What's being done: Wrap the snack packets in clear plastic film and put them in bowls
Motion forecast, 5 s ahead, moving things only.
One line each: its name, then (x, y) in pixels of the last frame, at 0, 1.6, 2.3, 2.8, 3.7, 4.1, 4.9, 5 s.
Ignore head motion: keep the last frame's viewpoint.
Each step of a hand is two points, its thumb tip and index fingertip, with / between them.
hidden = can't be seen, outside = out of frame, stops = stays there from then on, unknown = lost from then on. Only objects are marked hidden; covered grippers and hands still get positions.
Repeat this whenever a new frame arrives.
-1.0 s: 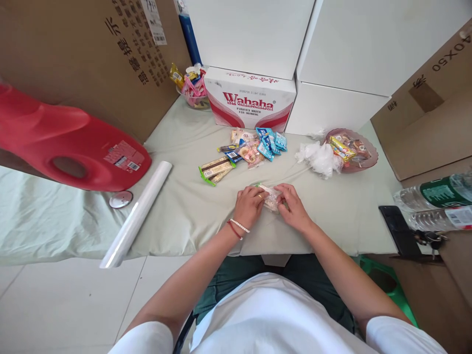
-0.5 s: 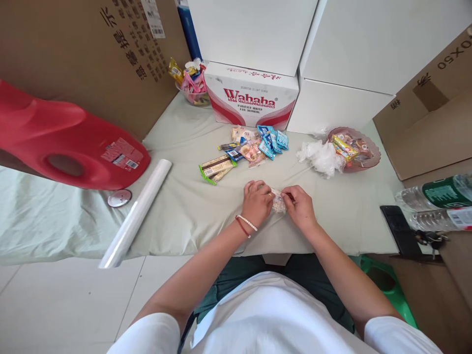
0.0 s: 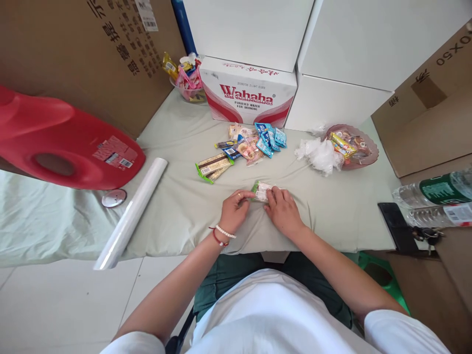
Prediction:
film-wrapped green and cream snack packet: (263, 192) (362, 151) (362, 151) (367, 152) stops
sheet of clear plastic film: hidden hidden hidden hidden (263, 218) (246, 228) (272, 205) (277, 203)
pile of crumpled plastic film: (319, 154) (319, 154) (319, 154) (319, 154) (319, 154) (304, 129) (309, 134) (309, 134)
left hand: (246, 203)/(255, 197) (215, 227)/(219, 214) (214, 228)/(219, 215) (213, 228)/(218, 216) (267, 213)/(265, 212) (246, 229)/(246, 223) (273, 211)/(266, 209) (271, 211)/(263, 210)
right hand: (268, 205)/(265, 191) (369, 137)/(375, 140) (372, 135)/(371, 135) unknown

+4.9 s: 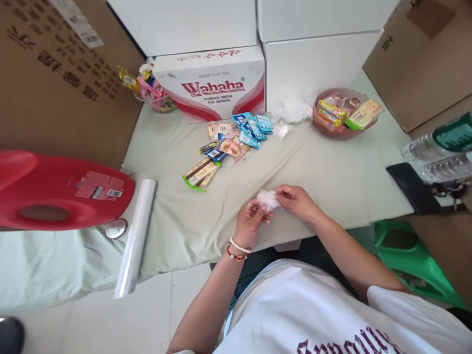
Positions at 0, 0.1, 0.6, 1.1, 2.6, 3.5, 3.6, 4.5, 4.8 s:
sheet of clear plastic film: (267, 200) (272, 196) (274, 194) (254, 196) (286, 198) (277, 200) (272, 203) (274, 195) (265, 187)
left hand: (268, 206)/(263, 204) (267, 206)/(260, 207) (278, 200)/(264, 197) (229, 190)/(236, 192) (283, 209)/(276, 209) (249, 190)/(242, 199) (237, 188)/(236, 197) (241, 175)/(241, 185) (221, 174)/(219, 175)
right hand: (271, 199)/(270, 198) (277, 194)/(277, 194) (286, 195)/(285, 194) (280, 208)/(282, 210) (298, 192)/(298, 190) (302, 192)/(300, 196) (302, 197)/(301, 201) (289, 164)/(290, 167) (289, 156)/(292, 160)

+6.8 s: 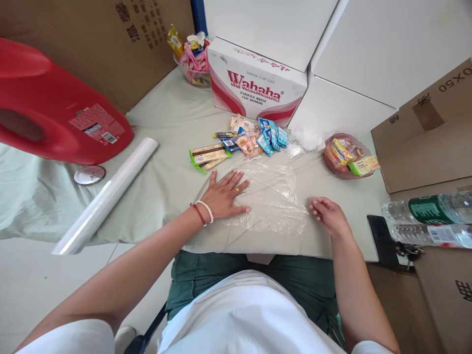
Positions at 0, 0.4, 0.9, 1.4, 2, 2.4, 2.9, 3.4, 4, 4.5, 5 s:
green-edged wafer snack packets: (209, 156) (209, 156) (209, 156) (209, 156) (209, 156) (209, 156) (209, 156) (209, 156) (203, 160) (256, 187) (283, 195)
sheet of clear plastic film: (268, 196) (269, 195) (270, 200) (270, 205) (273, 199) (261, 198) (273, 205) (274, 202) (265, 213) (270, 216) (269, 216)
right hand: (308, 201)/(310, 202) (286, 185)/(285, 184) (308, 185)/(313, 187) (302, 210)/(303, 212) (299, 178)/(303, 176) (270, 199)/(266, 190) (248, 249)/(241, 226) (251, 241)/(244, 224) (214, 165)/(206, 153) (258, 197)/(259, 184) (283, 207)/(285, 193)

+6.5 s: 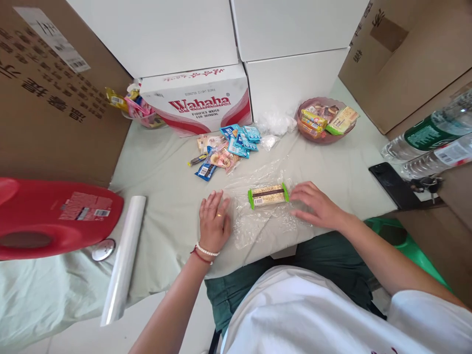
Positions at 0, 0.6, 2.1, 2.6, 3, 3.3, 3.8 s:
sheet of clear plastic film: (264, 211) (261, 191) (265, 194) (276, 188) (271, 193) (269, 192) (266, 190)
left hand: (228, 217)/(231, 197) (227, 196)/(226, 202) (232, 187)/(227, 192) (265, 198)/(265, 192) (269, 207)/(271, 190) (268, 206)/(274, 191) (256, 214)/(257, 199)
right hand: (291, 213)/(284, 201) (296, 184)/(294, 187) (271, 203)/(256, 202) (275, 210)/(265, 211) (290, 190)/(291, 185) (281, 183)/(284, 184) (266, 200)/(261, 194)

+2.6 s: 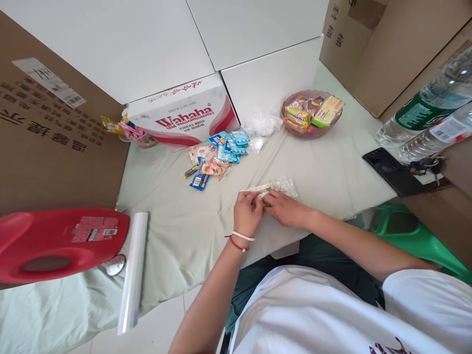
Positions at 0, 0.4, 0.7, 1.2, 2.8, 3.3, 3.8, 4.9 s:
green-edged wafer snack packets: (261, 190) (262, 193) (260, 193) (259, 192) hidden (304, 96) stops
sheet of clear plastic film: (271, 188) (267, 193) (265, 192) (261, 191) hidden (304, 96) stops
clear bowl of snacks: (139, 134) (139, 134) (139, 134) (139, 134) (139, 134) (139, 134) (127, 132) (163, 204)
left hand: (257, 200)/(257, 194) (262, 209)/(264, 192) (262, 208)/(266, 192) (249, 217)/(248, 203) unknown
right hand: (268, 211)/(259, 213) (282, 189)/(284, 184) (270, 184)/(274, 184) (258, 203)/(253, 196) unknown

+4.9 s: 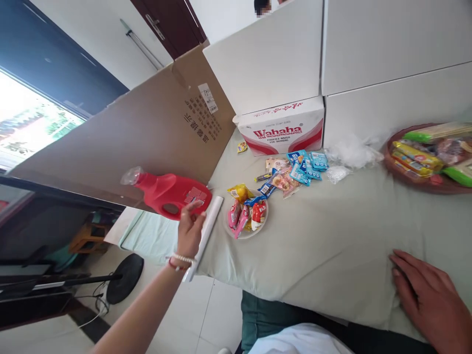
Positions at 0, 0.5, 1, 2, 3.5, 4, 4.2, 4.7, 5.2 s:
small yellow snack packet: (242, 148) (252, 151) (262, 155) (273, 165) stops
small wad of clear plastic film: (337, 174) (337, 174) (337, 174) (337, 174) (342, 220) (337, 215) (332, 207) (331, 216) (337, 219)

